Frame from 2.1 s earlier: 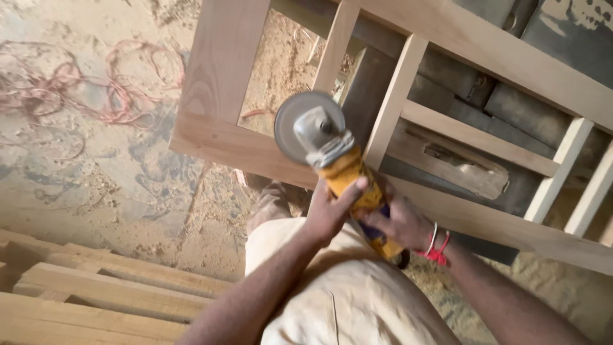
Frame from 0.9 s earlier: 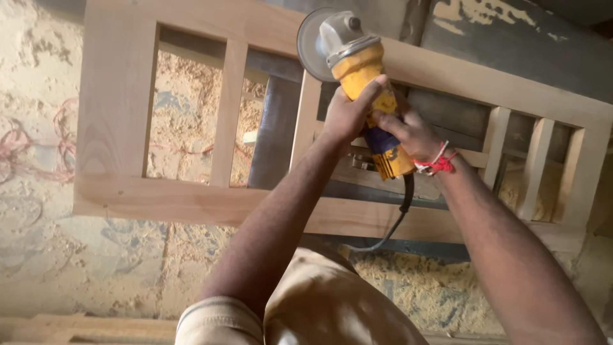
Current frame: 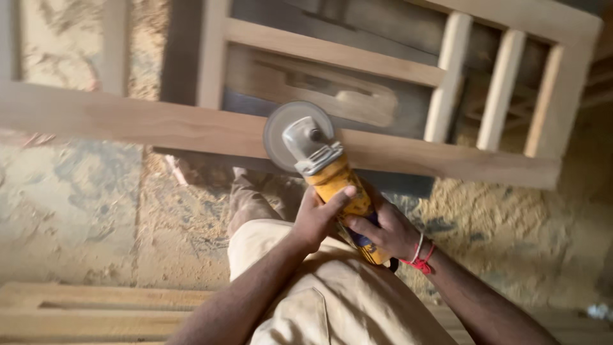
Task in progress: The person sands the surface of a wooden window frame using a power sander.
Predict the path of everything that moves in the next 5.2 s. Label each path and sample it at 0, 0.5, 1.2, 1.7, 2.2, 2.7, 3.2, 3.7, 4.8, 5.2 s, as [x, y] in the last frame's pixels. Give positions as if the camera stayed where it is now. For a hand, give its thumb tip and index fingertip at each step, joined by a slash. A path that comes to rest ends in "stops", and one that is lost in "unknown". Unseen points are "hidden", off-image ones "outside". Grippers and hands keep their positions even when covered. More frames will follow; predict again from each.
yellow angle grinder with sanding disc: [331, 182] [474, 213] [326, 180] [103, 171] outside outside [359, 5] [511, 58] [535, 162] [544, 65]
left hand: [350, 190]/[350, 181] [492, 229]/[481, 219] [344, 189]/[342, 174] [98, 172]/[130, 157] outside outside [379, 3]/[379, 11] [537, 59]/[520, 64] [549, 169]/[520, 166] [560, 82]/[525, 85]
right hand: [348, 220]/[347, 184] [473, 247]/[468, 219] [347, 217]/[343, 183] [135, 204]/[134, 154] outside [204, 12]/outside [374, 47]/[367, 23] [519, 91]/[506, 71] [556, 185]/[531, 166] [537, 94]/[523, 81]

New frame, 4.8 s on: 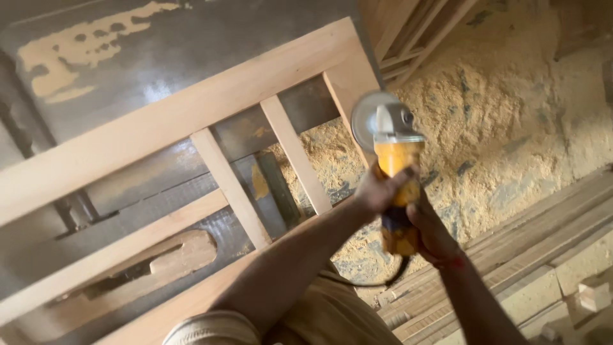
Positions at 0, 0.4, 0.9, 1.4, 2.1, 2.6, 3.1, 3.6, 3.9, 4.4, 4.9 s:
yellow angle grinder with sanding disc: [397, 165] [333, 85] [122, 185] outside outside outside outside outside outside outside [5, 280]
left hand: [412, 167]/[400, 161] [352, 97]/[340, 100] [134, 191]/[145, 179] outside outside outside outside/[25, 285] outside outside outside outside/[29, 265]
right hand: [408, 202]/[398, 169] [338, 124]/[332, 103] [128, 230]/[140, 184] outside outside outside [10, 336]/[35, 299] outside outside outside [37, 325]/[51, 263]

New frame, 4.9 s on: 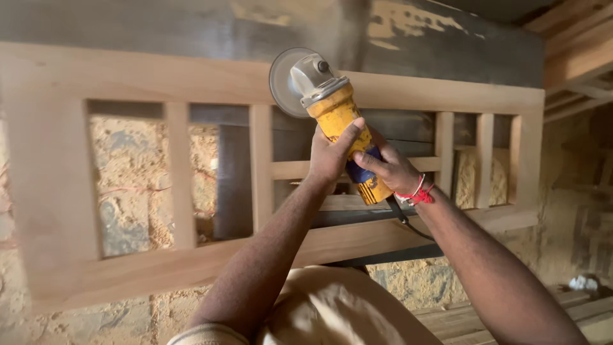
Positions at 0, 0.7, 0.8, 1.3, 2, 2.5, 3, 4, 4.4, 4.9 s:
yellow angle grinder with sanding disc: [336, 119] [493, 125] [510, 128] [544, 155] [521, 187] [523, 206] [500, 230] [478, 238] [414, 252] [273, 289]
left hand: [358, 124]/[352, 117] [516, 131]/[502, 128] [531, 135]/[516, 134] [568, 163]/[547, 162] [533, 198]/[507, 186] [543, 214]/[515, 200] [523, 241]/[494, 235] [498, 248]/[470, 232] [431, 259]/[407, 241] [290, 297]/[269, 271]
right hand: [357, 156]/[350, 125] [511, 154]/[495, 130] [524, 157]/[508, 135] [555, 181]/[538, 163] [535, 214]/[515, 198] [533, 231]/[520, 213] [513, 267]/[502, 243] [487, 279]/[482, 241] [429, 297]/[422, 249] outside/[293, 280]

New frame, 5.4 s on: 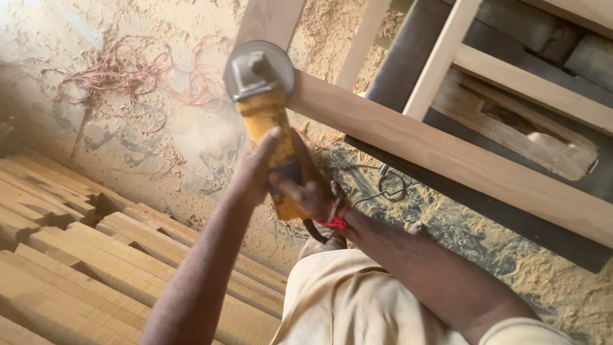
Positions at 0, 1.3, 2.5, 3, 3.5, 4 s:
yellow angle grinder with sanding disc: [268, 127] [609, 334] outside outside [475, 117] outside
left hand: [273, 132]/[282, 128] outside outside outside [507, 132]/[479, 119] outside
right hand: [275, 177]/[287, 127] outside outside [609, 286]/outside [479, 180]/[493, 136] outside

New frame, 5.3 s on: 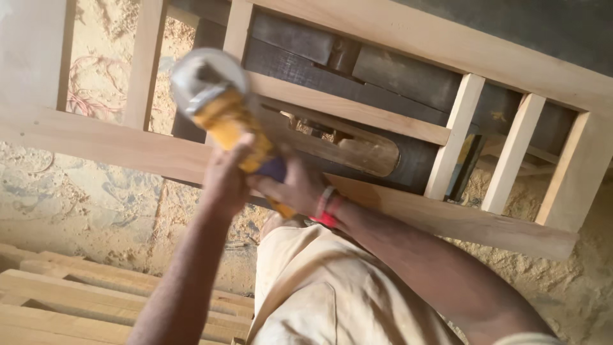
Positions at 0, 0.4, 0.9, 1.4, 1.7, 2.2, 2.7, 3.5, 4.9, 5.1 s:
yellow angle grinder with sanding disc: [230, 127] [298, 136] [496, 191] [491, 191] [474, 252] [508, 283] [593, 143] [498, 303] [478, 78] [433, 51]
left hand: [252, 141]/[254, 128] [322, 156]/[320, 139] [527, 215]/[501, 187] [528, 211]/[494, 185] [505, 277]/[480, 247] [542, 310]/[509, 276] outside/[585, 160] [523, 335]/[510, 316] [489, 92]/[464, 84] [441, 66]/[426, 62]
right hand: [254, 184]/[265, 151] [316, 197]/[328, 152] [496, 243]/[496, 209] [501, 239]/[500, 203] [477, 301]/[489, 256] [499, 323]/[500, 293] [591, 192]/[583, 162] [488, 342]/[490, 315] [481, 123]/[487, 93] [433, 103]/[447, 67]

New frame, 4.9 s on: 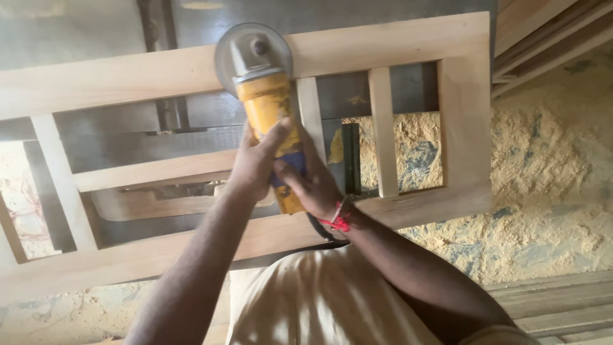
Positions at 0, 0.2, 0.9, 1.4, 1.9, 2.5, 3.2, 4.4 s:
yellow angle grinder with sanding disc: [268, 113] [207, 115] [444, 114] [444, 97] [386, 104] [456, 98] [257, 100] outside
left hand: [283, 122]/[277, 112] [220, 125]/[224, 115] [470, 127]/[458, 119] [461, 118]/[432, 105] [398, 119]/[386, 108] [472, 114]/[444, 103] [271, 110]/[261, 99] outside
right hand: [277, 163]/[289, 118] [221, 169]/[238, 115] [459, 161]/[448, 127] [447, 152]/[442, 119] [400, 156]/[397, 114] [445, 149]/[456, 115] [265, 152]/[275, 106] outside

